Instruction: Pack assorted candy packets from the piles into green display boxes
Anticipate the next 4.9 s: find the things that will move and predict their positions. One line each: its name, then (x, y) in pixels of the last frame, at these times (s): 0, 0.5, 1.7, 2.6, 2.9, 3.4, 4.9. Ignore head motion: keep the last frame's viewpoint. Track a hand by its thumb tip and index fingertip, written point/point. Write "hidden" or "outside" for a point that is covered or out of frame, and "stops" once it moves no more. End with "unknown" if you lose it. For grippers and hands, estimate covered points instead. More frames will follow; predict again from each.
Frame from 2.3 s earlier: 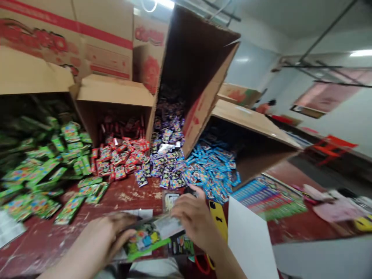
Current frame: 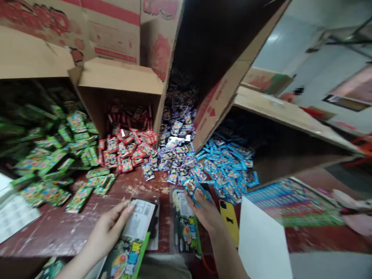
black and green candy pouch: (131, 244) (121, 257) (102, 253) (107, 254) (114, 264) (106, 266) hidden
blue candy packet: (196, 191) (164, 192) hidden hidden hidden hidden hidden
purple candy packet: hidden hidden (169, 171) (169, 187) (148, 190) (121, 198) hidden
left hand: (131, 211)/(135, 204) (127, 214)/(132, 219) (110, 214)/(105, 202) (117, 212)/(104, 204) (125, 222)/(114, 213) (117, 224)/(104, 217) unknown
right hand: (195, 191)/(191, 191) (163, 191)/(168, 186) (164, 177)/(165, 171) (168, 191)/(171, 182) (150, 184)/(153, 176) (117, 190)/(119, 183) unknown

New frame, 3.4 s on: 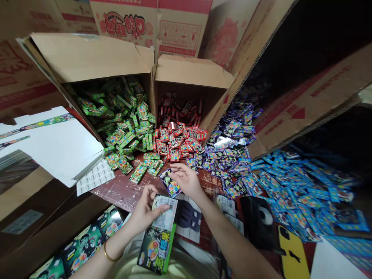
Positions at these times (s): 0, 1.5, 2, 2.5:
black and green candy pouch: (159, 234) hidden hidden (166, 196)

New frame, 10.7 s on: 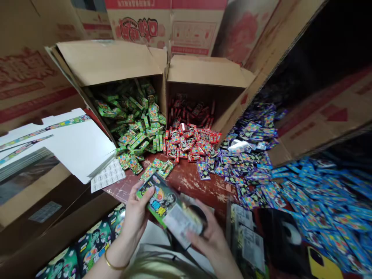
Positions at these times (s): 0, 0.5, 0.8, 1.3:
black and green candy pouch: (170, 210) (167, 236) (164, 237) (163, 237)
left hand: (155, 190)/(145, 182) (172, 209)/(166, 199) (168, 200)/(163, 198) (169, 199)/(168, 197)
right hand: (192, 226)/(202, 196) (184, 194)/(196, 182) (180, 208)/(188, 196) (177, 201)/(185, 189)

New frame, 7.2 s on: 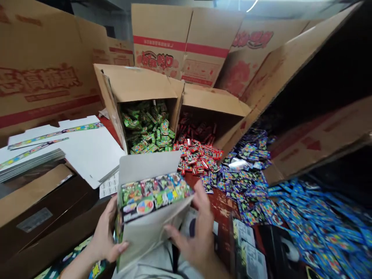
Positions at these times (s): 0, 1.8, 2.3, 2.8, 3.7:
green candy display box: (153, 211) (132, 202) (148, 186) stops
right hand: (170, 234)/(185, 199) (145, 221)/(140, 180) (307, 278)/(292, 276) (293, 278)/(279, 275) (300, 252)/(282, 232)

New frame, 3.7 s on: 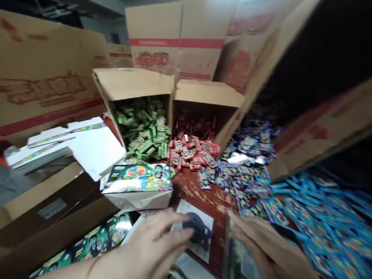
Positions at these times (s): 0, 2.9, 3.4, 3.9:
green candy display box: (139, 184) hidden (78, 205) hidden
flat white display box blank: (98, 147) (98, 147) (92, 149) (83, 190)

